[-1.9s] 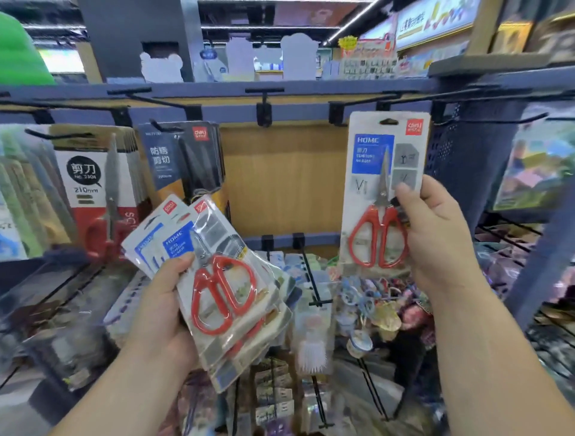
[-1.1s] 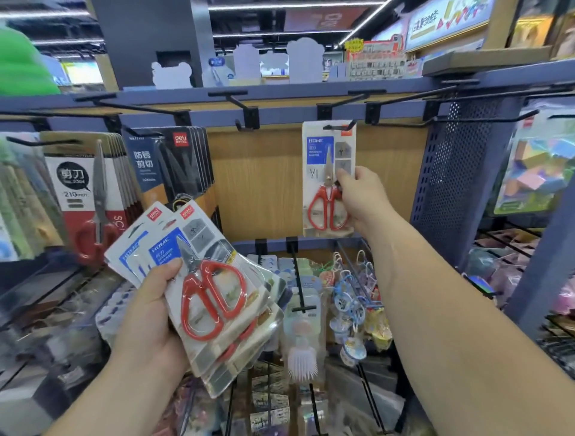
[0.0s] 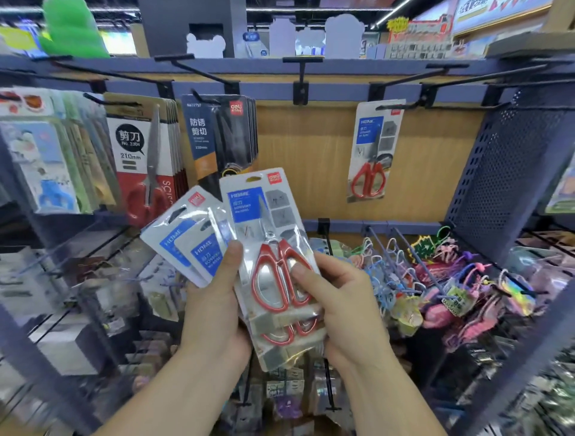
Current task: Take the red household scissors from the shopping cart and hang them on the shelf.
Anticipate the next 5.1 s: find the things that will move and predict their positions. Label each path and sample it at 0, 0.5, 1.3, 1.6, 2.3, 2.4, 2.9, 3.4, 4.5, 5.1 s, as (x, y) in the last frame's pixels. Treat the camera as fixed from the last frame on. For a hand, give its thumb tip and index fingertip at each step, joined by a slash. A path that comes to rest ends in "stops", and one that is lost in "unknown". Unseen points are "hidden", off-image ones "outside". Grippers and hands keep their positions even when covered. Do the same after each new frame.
red scissors pack: (271, 252) (292, 242) (398, 186) (418, 173) (388, 163) (383, 162) (386, 156) (386, 156) hidden hidden
red scissors pack: (287, 346) (250, 259) (258, 280) (273, 276) (307, 265) (311, 262) (332, 257) (385, 240) (402, 175) (385, 159)
red scissors pack: (208, 250) (212, 263) (189, 256) (203, 250) (247, 235) (249, 233) (272, 224) (323, 254) (293, 256) (297, 255)
large red scissors pack: (178, 236) (178, 243) (153, 219) (167, 204) (220, 194) (225, 194) (250, 191) (273, 204) (232, 183) (232, 176)
left hand: (242, 244)/(240, 236) (265, 265)/(249, 248) (245, 267)/(228, 237) (262, 264)/(244, 230) (301, 253)/(284, 221) (301, 250)/(288, 220) (319, 241)/(305, 216) (336, 241)/(322, 218) (293, 227)/(274, 204) (295, 231)/(279, 206)
right hand: (294, 269)/(289, 259) (307, 270)/(300, 264) (401, 223)/(397, 228) (422, 204)/(418, 209) (393, 183)/(389, 196) (387, 182)/(382, 196) (315, 295)/(345, 251) (370, 265)/(385, 252) (399, 196)/(405, 196) (401, 187)/(412, 189)

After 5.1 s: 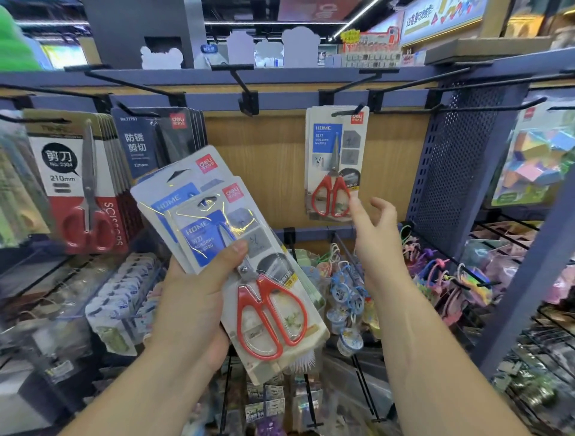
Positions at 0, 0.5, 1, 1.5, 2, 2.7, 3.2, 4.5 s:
red scissors pack: (248, 274) (274, 272) (323, 251) (369, 189) (344, 173) (331, 161) stops
large red scissors pack: (171, 193) (206, 197) (244, 264) (239, 264) (230, 258) (229, 256) (235, 245) (237, 214)
large red scissors pack: hidden hidden hidden hidden hidden hidden (261, 332) (197, 280)
left hand: (245, 248)/(229, 222) (274, 246)/(255, 227) (267, 257)/(255, 230) (254, 258)/(240, 230) (245, 255)/(234, 223) (241, 252)/(233, 224) (249, 239)/(244, 222) (224, 268)/(210, 236)
right hand: (354, 192)/(368, 192) (283, 304)/(301, 265) (324, 275)/(332, 266) (375, 224)/(382, 215) (345, 191)/(345, 202) (338, 192)/(349, 192) (261, 289)/(285, 249) (265, 270)/(272, 246)

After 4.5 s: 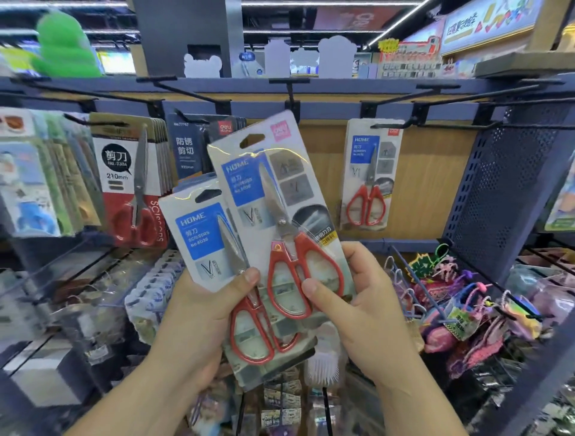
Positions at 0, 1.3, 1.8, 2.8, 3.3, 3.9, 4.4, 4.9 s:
large red scissors pack: (282, 223) (281, 168) (281, 168) (281, 168) hidden hidden hidden hidden
large red scissors pack: (235, 283) (201, 254) (234, 271) (273, 259) (294, 209) (290, 185) (292, 164) (292, 164)
dark blue scissors pack: hidden hidden hidden (208, 257) (219, 272) (191, 253) (200, 250) (258, 255)
left hand: (263, 274)/(249, 241) (213, 257)/(205, 222) (248, 267)/(248, 241) (236, 269)/(244, 250) (215, 260)/(221, 241) (186, 249)/(190, 233) (193, 243)/(201, 223) (217, 258)/(236, 247)
right hand: (304, 280)/(312, 258) (299, 212)/(315, 205) (247, 309)/(273, 262) (276, 290)/(295, 280) (293, 264)/(305, 249) (288, 212)/(299, 220) (293, 204)/(312, 197) (251, 286)/(271, 255)

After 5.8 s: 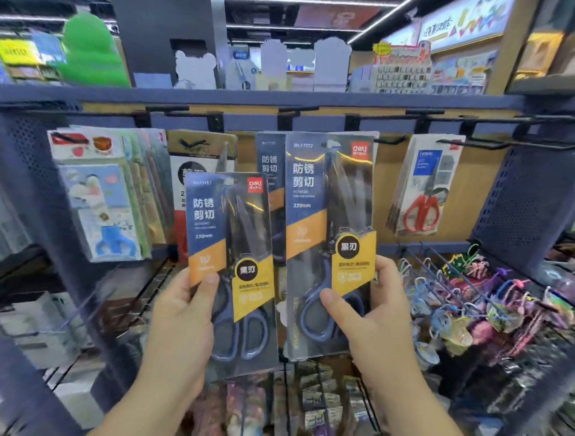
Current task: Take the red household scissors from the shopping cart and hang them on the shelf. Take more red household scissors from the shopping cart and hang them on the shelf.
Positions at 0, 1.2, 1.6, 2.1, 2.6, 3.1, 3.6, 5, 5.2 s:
dark blue scissors pack: (331, 245) (333, 234) (329, 230) hidden hidden hidden hidden hidden hidden
dark blue scissors pack: (232, 274) (277, 227) (276, 227) (290, 210) (292, 206) (300, 234) hidden hidden hidden
left hand: (211, 268)/(227, 261) (256, 214)/(263, 224) (249, 221)/(266, 224) (265, 246)/(262, 266) (269, 257)/(263, 263) (354, 418)/(330, 383) outside outside outside
right hand: (321, 292)/(342, 270) (332, 259)/(336, 227) (326, 259)/(330, 225) (315, 246)/(309, 237) (322, 248)/(321, 243) (467, 429)/(467, 424) outside outside outside

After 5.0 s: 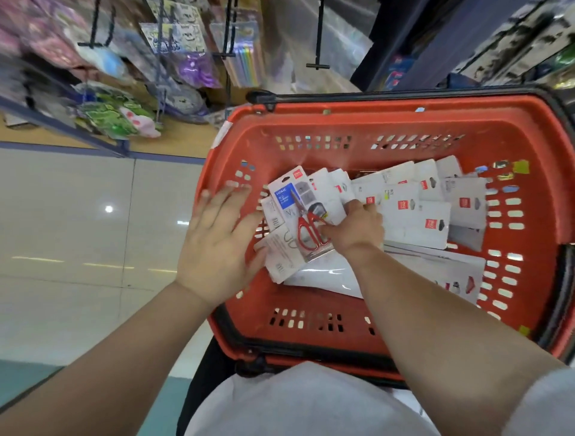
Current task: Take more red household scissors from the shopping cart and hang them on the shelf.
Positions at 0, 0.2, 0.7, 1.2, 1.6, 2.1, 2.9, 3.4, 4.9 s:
red scissors pack: (301, 213) (314, 212) (392, 223) (390, 231) (399, 238) (386, 226) (401, 211) (369, 202) (407, 212)
bunch of red scissors packs: (279, 252) (279, 252) (308, 199) (317, 201) (311, 202) (311, 183) (297, 198) (318, 228) (327, 229)
left hand: (265, 243)/(253, 215) (294, 246)/(279, 214) (316, 264)/(302, 208) (322, 243)/(310, 192) (314, 244)/(312, 198) (298, 204)/(293, 193) (294, 200)/(296, 178) (329, 228)/(333, 211) (348, 223)/(347, 203)
right hand: (318, 226)/(342, 212) (333, 226)/(340, 223) (408, 229)/(410, 225) (406, 239)/(405, 231) (414, 245)/(413, 236) (400, 228)/(402, 221) (416, 224)/(418, 221) (360, 249)/(378, 233) (401, 205)/(395, 191)

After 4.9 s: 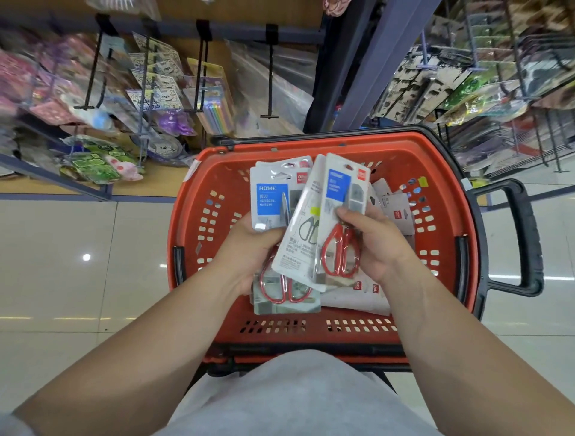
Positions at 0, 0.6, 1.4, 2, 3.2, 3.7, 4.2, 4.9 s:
red scissors pack: (341, 220) (344, 204) (311, 223) (288, 236) (296, 216) (294, 215) (310, 216) (225, 244)
bunch of red scissors packs: (279, 238) (261, 231) (263, 228) (265, 237) (240, 250) (226, 250) (237, 254) (260, 294)
left hand: (295, 232)/(293, 216) (269, 226)/(263, 206) (291, 222)/(285, 207) (286, 229)/(284, 212) (256, 247)/(247, 225) (238, 246)/(226, 222) (244, 244)/(234, 229) (241, 239)/(235, 227)
right hand: (334, 215)/(331, 206) (335, 203)/(341, 188) (317, 211)/(305, 214) (335, 211)/(325, 212) (329, 228)/(339, 218) (299, 222)/(314, 215) (317, 227)/(332, 213) (257, 266)/(259, 240)

